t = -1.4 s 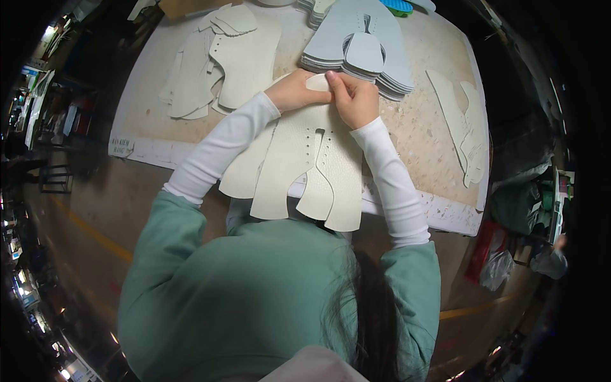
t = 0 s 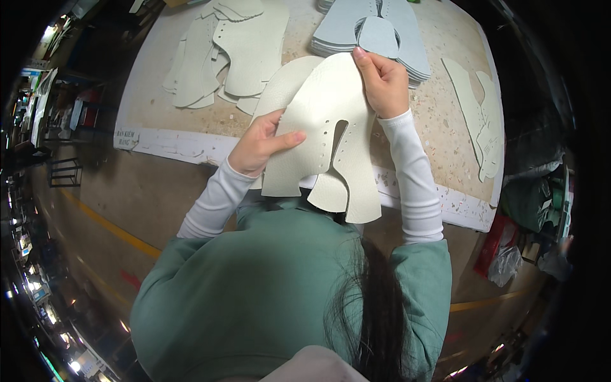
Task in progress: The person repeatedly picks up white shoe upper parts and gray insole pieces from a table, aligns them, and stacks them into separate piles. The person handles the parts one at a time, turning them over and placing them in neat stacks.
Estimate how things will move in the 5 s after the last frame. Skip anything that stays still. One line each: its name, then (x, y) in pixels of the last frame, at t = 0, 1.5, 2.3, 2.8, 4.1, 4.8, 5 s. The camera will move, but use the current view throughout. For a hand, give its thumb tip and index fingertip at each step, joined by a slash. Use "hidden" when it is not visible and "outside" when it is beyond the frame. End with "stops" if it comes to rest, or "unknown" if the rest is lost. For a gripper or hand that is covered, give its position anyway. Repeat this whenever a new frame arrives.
cream shoe upper with gray back: (329, 129) (330, 135) (327, 137) (374, 187) stops
cream shoe upper with gray back: (282, 94) (282, 94) (282, 94) (273, 119) (326, 123) stops
left hand: (303, 135)/(312, 115) (306, 163)/(310, 158) (250, 205)/(256, 211) (313, 67)/(300, 57) (323, 51)/(341, 70) (321, 55)/(338, 72) (326, 58)/(328, 77)
right hand: (354, 50)/(351, 60) (346, 59)/(350, 68) (355, 56)/(357, 61) (384, 57)/(382, 54) (365, 63)/(340, 69) (371, 63)/(338, 80) (353, 65)/(334, 79)

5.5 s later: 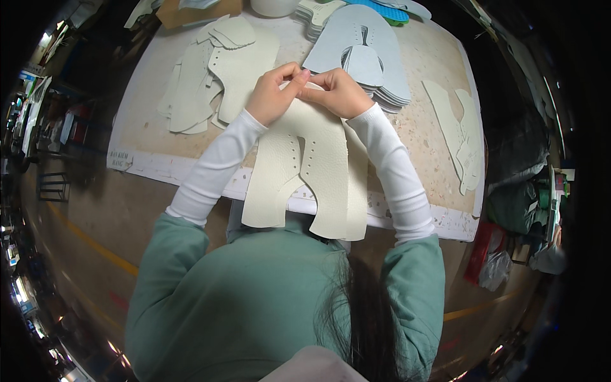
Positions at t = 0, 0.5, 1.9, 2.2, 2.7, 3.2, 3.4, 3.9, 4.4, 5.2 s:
cream shoe upper with gray back: (357, 186) (357, 186) (357, 186) (357, 186) hidden hidden hidden hidden (294, 150) (372, 177)
cream shoe upper with gray back: (298, 153) (298, 149) (303, 152) (303, 154) (310, 156) (311, 156) (311, 157) (310, 159) (343, 160) (339, 192)
left hand: (308, 74)/(297, 87) (295, 61)/(285, 79) (326, 90)/(334, 89) (314, 100)/(321, 95) (314, 131)/(311, 123) (290, 185)/(294, 180) (280, 204)/(287, 202) (251, 228)/(258, 222) (273, 196)/(285, 174) (328, 178)/(340, 162)
right hand: (294, 93)/(304, 97) (294, 134)/(295, 132) (364, 131)/(354, 123) (313, 87)/(314, 86) (323, 83)/(327, 90) (324, 81)/(328, 88) (324, 81)/(328, 88) (323, 93)/(327, 86) (391, 170)/(392, 146) (377, 178)/(369, 168)

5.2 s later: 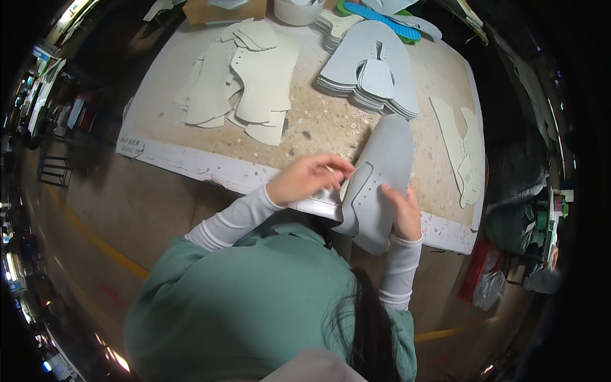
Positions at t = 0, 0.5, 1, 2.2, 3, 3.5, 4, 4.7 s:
cream shoe upper with gray back: (380, 181) (349, 136) (316, 156) (367, 46) (372, 57) (378, 48) stops
cream shoe upper with gray back: (346, 196) (287, 111) (321, 204) hidden hidden hidden hidden hidden
cream shoe upper with gray back: (263, 76) (263, 76) (263, 76) (263, 76) (263, 76) (263, 76) (245, 68) (325, 177)
cream shoe upper with gray back: hidden hidden hidden hidden hidden hidden (296, 91) (383, 217)
small rounded shoe tongue piece: (260, 34) (260, 34) (260, 34) (260, 34) (260, 34) (260, 34) (262, 30) (368, 128)
small rounded shoe tongue piece: hidden hidden hidden hidden hidden hidden (255, 46) (350, 151)
left hand: (338, 181)/(349, 167) (261, 165)/(275, 149) (257, 169)/(263, 157) (301, 128)/(306, 86) (278, 105)/(285, 89) (242, 31)/(229, 32) (247, 23)/(241, 6) (352, 109)/(354, 72)
right hand: (384, 184)/(376, 174) (394, 158)/(392, 135) (358, 188)/(362, 163) (428, 64)/(414, 27) (406, 81)/(416, 81) (366, 97)/(366, 95) (374, 109)/(371, 107) (387, 109)/(383, 105)

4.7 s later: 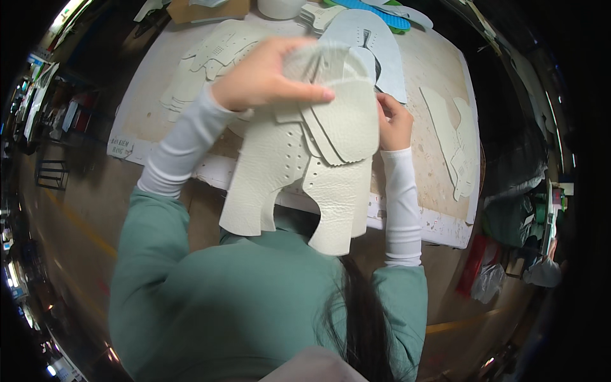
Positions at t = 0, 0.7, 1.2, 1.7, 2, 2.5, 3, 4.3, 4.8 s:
cream shoe upper with gray back: (301, 172) (312, 156) stops
small rounded shoe tongue piece: (347, 119) (349, 114) (318, 78) (331, 112) (361, 76) (360, 68) (349, 68) (358, 65) (358, 65)
small rounded shoe tongue piece: (327, 143) (336, 142) (336, 113) (347, 94) hidden hidden hidden hidden hidden
cream T-shaped perforated piece: (291, 113) (322, 133) (322, 133) (322, 133) (322, 133) (321, 118) (290, 37) (317, 61) outside
cream T-shaped perforated piece: hidden hidden hidden hidden hidden (325, 145) (325, 145) (317, 76) (322, 5)
left hand: (328, 100)/(331, 62) (330, 113)/(341, 104) (311, 72)/(319, 72) (330, 102)/(336, 91) (318, 111)/(336, 98) (307, 126)/(323, 120) (280, 48)/(281, 50) (315, 83)/(318, 68) (306, 8)/(309, 10)
right hand: (373, 100)/(369, 96) (377, 116)/(371, 106) (361, 122)/(356, 115) (349, 96)/(349, 91) (372, 71)/(372, 67) (373, 64)/(376, 58) (340, 73)/(342, 65) (339, 91)/(342, 89) (379, 94)/(377, 90)

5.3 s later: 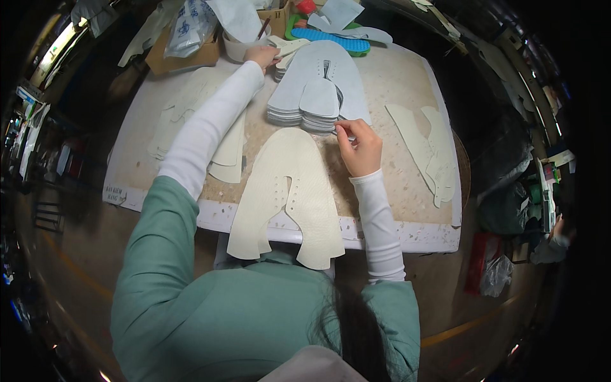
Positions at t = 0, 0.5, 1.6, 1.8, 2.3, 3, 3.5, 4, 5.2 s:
cream shoe upper with gray back: (287, 189) (287, 189) (368, 127) (352, 158) (288, 187) (290, 184) (285, 178) (285, 180) (277, 181)
cream T-shaped perforated piece: (288, 46) (289, 49) (279, 59) stops
left hand: (280, 50)/(278, 50) (281, 56)/(274, 57) (251, 194)/(259, 166) (231, 185)/(242, 160) (233, 145)/(237, 134) (296, 131)/(303, 135) (278, 119)/(296, 136) (277, 122)/(293, 142) (270, 118)/(284, 133)
right hand: (341, 128)/(339, 125) (337, 131)/(336, 128) (431, 137)/(434, 117) (431, 161)/(435, 135) (314, 147)/(320, 136) (317, 129)/(314, 129) (319, 126)/(297, 138) (320, 126)/(293, 145) (306, 137)/(282, 160)

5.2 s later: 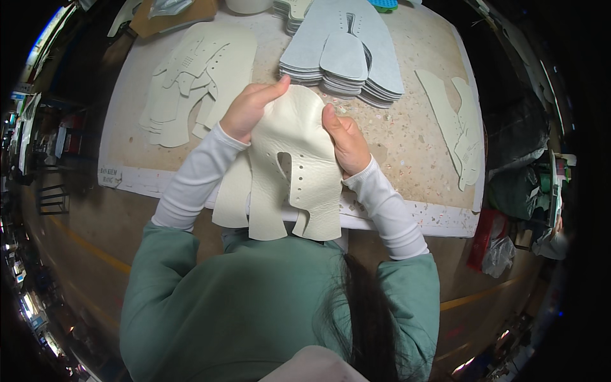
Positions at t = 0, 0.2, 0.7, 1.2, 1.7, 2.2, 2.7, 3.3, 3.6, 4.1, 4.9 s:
left hand: (284, 78)/(301, 95) (285, 76)/(301, 95) (295, 73)/(287, 82) (287, 63)/(278, 78) (284, 62)/(276, 73) (280, 64)/(273, 71) (288, 63)/(278, 75) (298, 99)/(306, 93) (307, 105)/(307, 99) (299, 153)/(301, 140) (260, 232)/(266, 229)
right hand: (330, 104)/(298, 129) (330, 103)/(296, 130) (300, 108)/(308, 105) (282, 104)/(292, 104) (291, 164)/(287, 150) (304, 225)/(311, 229) (331, 257)/(328, 259) (290, 90)/(292, 87) (302, 81)/(305, 85) (325, 69)/(331, 77) (320, 70)/(329, 76)

